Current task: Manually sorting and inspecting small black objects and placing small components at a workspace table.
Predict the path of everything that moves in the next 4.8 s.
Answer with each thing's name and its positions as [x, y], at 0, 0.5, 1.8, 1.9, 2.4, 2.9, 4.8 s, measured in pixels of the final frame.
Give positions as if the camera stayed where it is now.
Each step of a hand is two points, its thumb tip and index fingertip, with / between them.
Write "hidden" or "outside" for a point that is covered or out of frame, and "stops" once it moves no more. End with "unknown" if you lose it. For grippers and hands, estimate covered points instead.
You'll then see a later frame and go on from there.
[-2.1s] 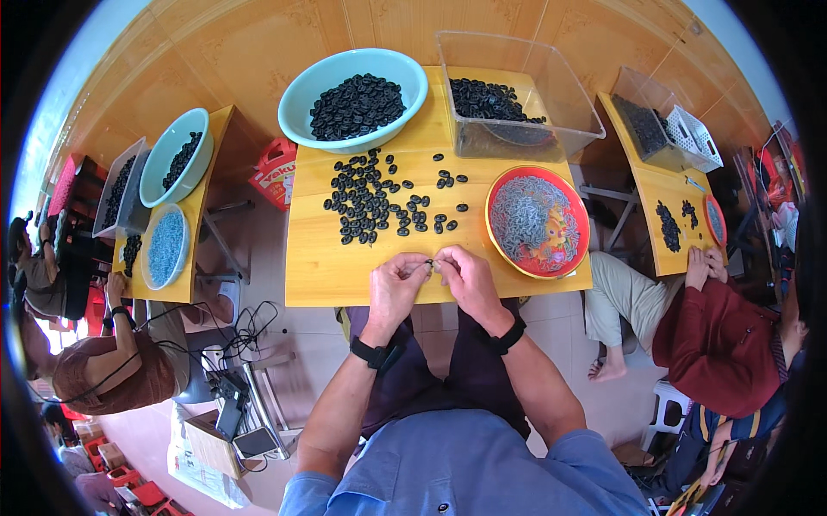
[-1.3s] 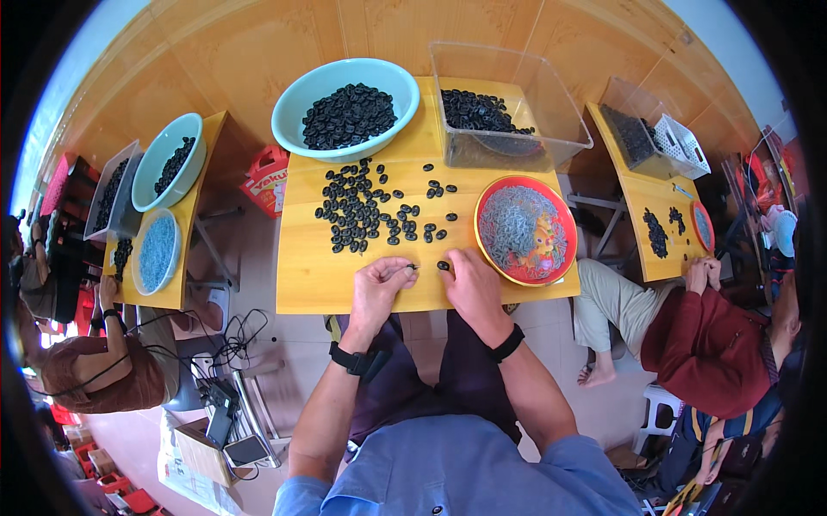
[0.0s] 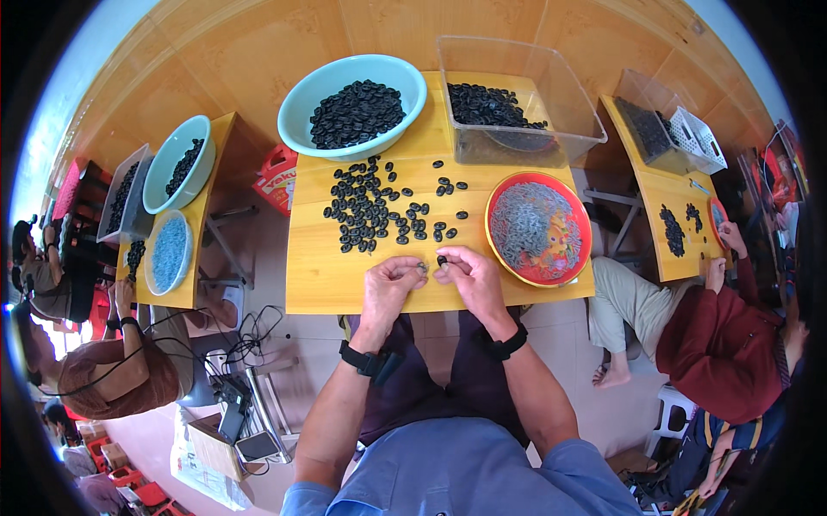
black oval plastic shell: [442, 259] [436, 261] [430, 266] [431, 266] [432, 267] [435, 281] hidden
left hand: [419, 270]/[418, 263] [422, 270]/[420, 263] [424, 271]/[424, 266] [425, 271]/[424, 266] [429, 272]/[426, 265] [435, 293]/[436, 272] [430, 264]/[425, 254]
right hand: [445, 265]/[439, 254] [442, 267]/[436, 254] [442, 272]/[432, 259] [442, 271]/[432, 259] [443, 270]/[432, 260] [442, 281]/[441, 265] [460, 262]/[454, 261]

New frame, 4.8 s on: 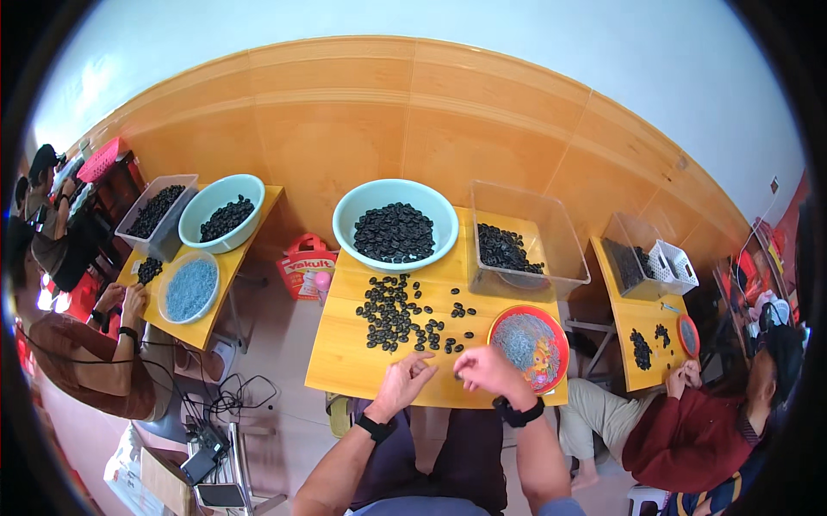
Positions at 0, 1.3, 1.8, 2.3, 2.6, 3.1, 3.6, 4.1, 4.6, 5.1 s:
handful of black plastic parts: hidden hidden hidden hidden hidden [499, 271] [519, 244] [470, 311] [440, 325] [469, 324]
left hand: [435, 369]/[431, 361] [477, 292]/[481, 266] [473, 303]/[474, 258] [478, 309]/[475, 265] [477, 302]/[471, 262] [483, 282]/[478, 255] [476, 260]/[475, 255] [457, 401]/[460, 366] [451, 380]/[443, 346] [417, 355]/[407, 321]
right hand: [460, 370]/[455, 369] [503, 317]/[514, 287] [547, 281]/[553, 267] [521, 293]/[534, 271] [489, 285]/[501, 263] [491, 266]/[494, 265] [506, 234]/[507, 231] [459, 315]/[456, 306] [440, 335]/[437, 329] [461, 329]/[460, 321]

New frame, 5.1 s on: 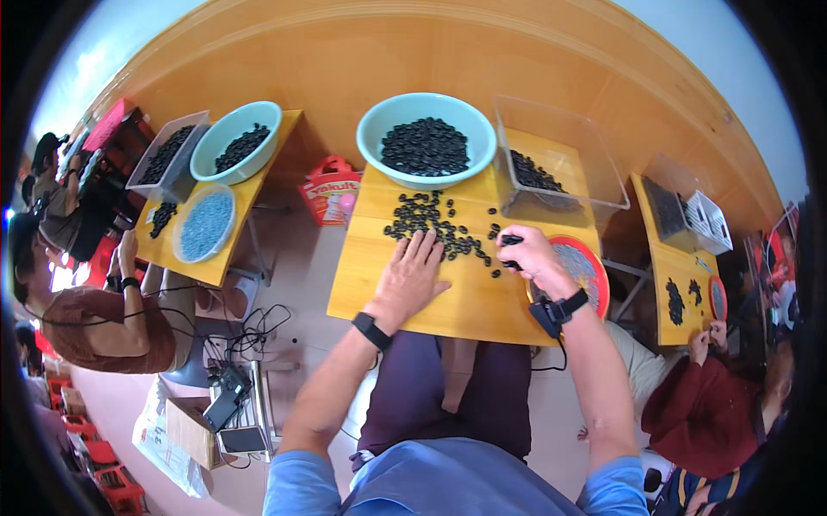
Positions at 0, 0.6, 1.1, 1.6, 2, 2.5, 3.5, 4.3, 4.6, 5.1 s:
handful of black plastic parts: [510, 250] [510, 256] [478, 255] [471, 270] [478, 271] stops
left hand: [452, 282]/[442, 243] [472, 276]/[470, 232] [473, 322]/[462, 279] [469, 310]/[459, 277] [463, 309]/[455, 282] [449, 300]/[447, 284] [447, 294]/[442, 291] [455, 299]/[455, 294] [462, 309]/[463, 300] [465, 317]/[466, 312]
right hand: [502, 255]/[501, 246] [499, 259]/[499, 254] [467, 267]/[468, 257] [466, 265]/[468, 255] [501, 254]/[500, 242] [498, 313]/[501, 309] [482, 305]/[490, 305] [500, 305]/[503, 305] [493, 311]/[495, 309] [485, 323]/[482, 324]

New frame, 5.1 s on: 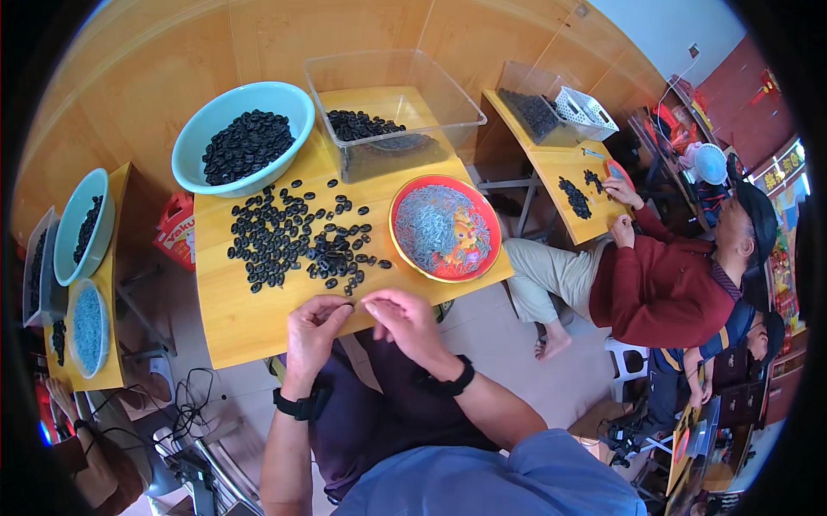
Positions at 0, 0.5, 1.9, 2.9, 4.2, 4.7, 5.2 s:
small black plastic insert: [351, 304] [351, 295] [346, 281] [352, 286] [349, 286] [340, 284] [332, 280]
tiny metal spring: hidden hidden [423, 277] [356, 283] [353, 285] hidden hidden
left hand: [347, 308]/[347, 301] [348, 300]/[346, 293] [344, 286]/[344, 279] [348, 291]/[345, 283] [343, 291]/[342, 281] [340, 291]/[337, 281] [330, 286]/[326, 275]
right hand: [370, 306]/[367, 307] [461, 253]/[463, 251] [426, 277]/[428, 275] [360, 288]/[362, 280] [360, 287]/[360, 284] [374, 287]/[374, 281] [396, 277]/[393, 265]

